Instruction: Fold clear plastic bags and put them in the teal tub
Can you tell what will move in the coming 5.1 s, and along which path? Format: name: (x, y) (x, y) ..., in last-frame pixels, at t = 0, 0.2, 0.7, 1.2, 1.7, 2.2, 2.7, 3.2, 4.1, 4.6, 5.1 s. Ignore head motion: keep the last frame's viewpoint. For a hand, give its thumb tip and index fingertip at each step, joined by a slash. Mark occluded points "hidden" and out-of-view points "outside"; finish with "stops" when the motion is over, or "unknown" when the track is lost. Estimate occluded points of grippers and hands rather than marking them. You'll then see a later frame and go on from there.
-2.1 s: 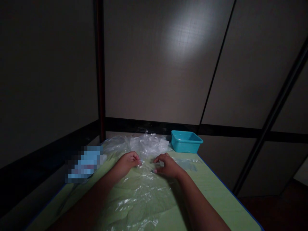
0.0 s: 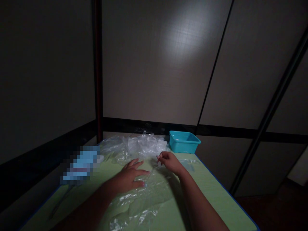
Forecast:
clear plastic bag: (141, 196) (142, 196) (143, 194) (143, 194) (143, 197) (143, 197) (143, 198) (144, 196) (142, 192) (139, 190) (140, 188)
left hand: (143, 186)/(148, 173) (144, 187)/(148, 171) (143, 189)/(147, 171) (142, 190)/(147, 171) (142, 193)/(147, 171) (142, 192)/(146, 168) (142, 192)/(147, 169) (142, 189)/(145, 166) (145, 206)/(148, 170) (142, 171)/(145, 161) (139, 170)/(138, 167)
right hand: (158, 158)/(158, 163) (157, 164)/(159, 164) (166, 168)/(162, 167) (164, 160)/(165, 160) (161, 162)/(162, 162) (164, 159)/(165, 157) (154, 165)/(154, 153) (156, 163)/(157, 151) (150, 166)/(153, 152) (151, 166)/(153, 151) (152, 165)/(153, 155)

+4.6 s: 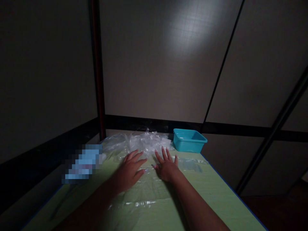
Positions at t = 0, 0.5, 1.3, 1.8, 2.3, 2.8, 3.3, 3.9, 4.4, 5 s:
clear plastic bag: (142, 190) (142, 188) (147, 188) (145, 187) (136, 190) (136, 190) (138, 190) stops
left hand: (144, 171)/(148, 161) (141, 170)/(140, 166) (148, 192)/(153, 167) (146, 199)/(151, 168) (130, 149)/(142, 151) (132, 149)/(143, 158) (131, 149)/(143, 159) (141, 155)/(145, 167) stops
right hand: (154, 166)/(156, 150) (155, 164)/(156, 153) (157, 160)/(158, 149) (163, 163)/(165, 149) (143, 182)/(144, 173) (144, 206)/(147, 197) (162, 209)/(156, 198) (164, 202)/(161, 191) (148, 215)/(145, 196) outside/(128, 209)

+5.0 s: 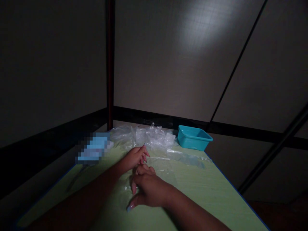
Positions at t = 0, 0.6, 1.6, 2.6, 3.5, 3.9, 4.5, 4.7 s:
left hand: (147, 145)/(148, 156) (150, 152)/(148, 160) (141, 179)/(148, 171) (144, 169)/(145, 167) (145, 187)/(153, 154) (145, 189)/(152, 157) (144, 195)/(153, 160) (144, 191)/(152, 160)
right hand: (127, 213)/(134, 193) (137, 176)/(145, 176) (150, 163)/(153, 171) (153, 183)/(152, 183) (153, 187)/(155, 184) (158, 193)/(158, 188) (160, 193)/(159, 190) (161, 193)/(159, 190)

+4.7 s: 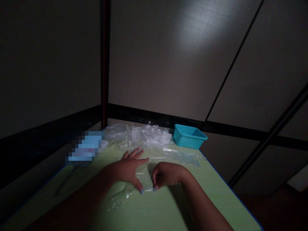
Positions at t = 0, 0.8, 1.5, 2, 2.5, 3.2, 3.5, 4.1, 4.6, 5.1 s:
clear plastic bag: (138, 178) (136, 177) (137, 178) (137, 178) (139, 184) (138, 187) (138, 186) (136, 185) (139, 184) (139, 184)
left hand: (140, 191)/(149, 159) (147, 159)/(148, 150) (144, 190)/(142, 174) (135, 195)/(130, 189) (135, 191)/(133, 195) (137, 183)/(133, 187) (133, 181)/(134, 174) (134, 198)/(144, 180) (132, 196)/(138, 174) (147, 189)/(142, 166)
right hand: (157, 191)/(156, 189) (144, 192)/(147, 186) (151, 181)/(152, 181) (146, 194)/(148, 186) (148, 197)/(149, 196) (148, 190)/(150, 194) (148, 191)/(151, 194) (148, 191)/(152, 194) (159, 192)/(159, 177) (157, 201)/(157, 177)

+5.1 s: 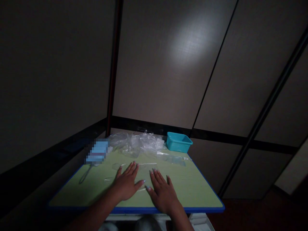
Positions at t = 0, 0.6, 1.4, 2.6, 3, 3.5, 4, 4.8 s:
left hand: (143, 180)/(140, 165) (143, 182)/(141, 167) (149, 183)/(145, 167) (133, 200)/(142, 176) (129, 197)/(134, 189) (131, 182)/(129, 184) (131, 180)/(130, 180) (133, 223)/(140, 187)
right hand: (150, 187)/(151, 172) (143, 169)/(145, 161) (156, 168)/(158, 159) (154, 198)/(153, 178) (151, 211)/(151, 186) (143, 216)/(141, 187) (137, 212)/(137, 186) (133, 223)/(134, 187)

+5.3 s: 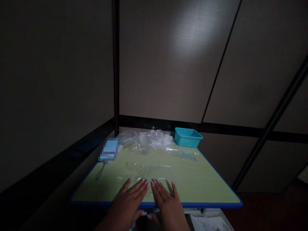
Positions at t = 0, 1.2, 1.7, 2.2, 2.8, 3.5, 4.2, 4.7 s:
clear plastic bag: (147, 181) (149, 187) (151, 187) (153, 182) (153, 181) stops
left hand: (139, 210)/(152, 187) (139, 204)/(151, 197) (131, 205)/(146, 194) (137, 192)/(141, 191) (139, 181)/(138, 180) (140, 173)/(137, 178) (139, 170)/(139, 174) (140, 170)/(139, 174)
right hand: (153, 215)/(151, 184) (175, 207)/(169, 194) (177, 204)/(170, 197) (173, 183)/(174, 191) (169, 174)/(171, 183) (170, 171)/(170, 178) (169, 171)/(170, 175) (170, 172)/(170, 175)

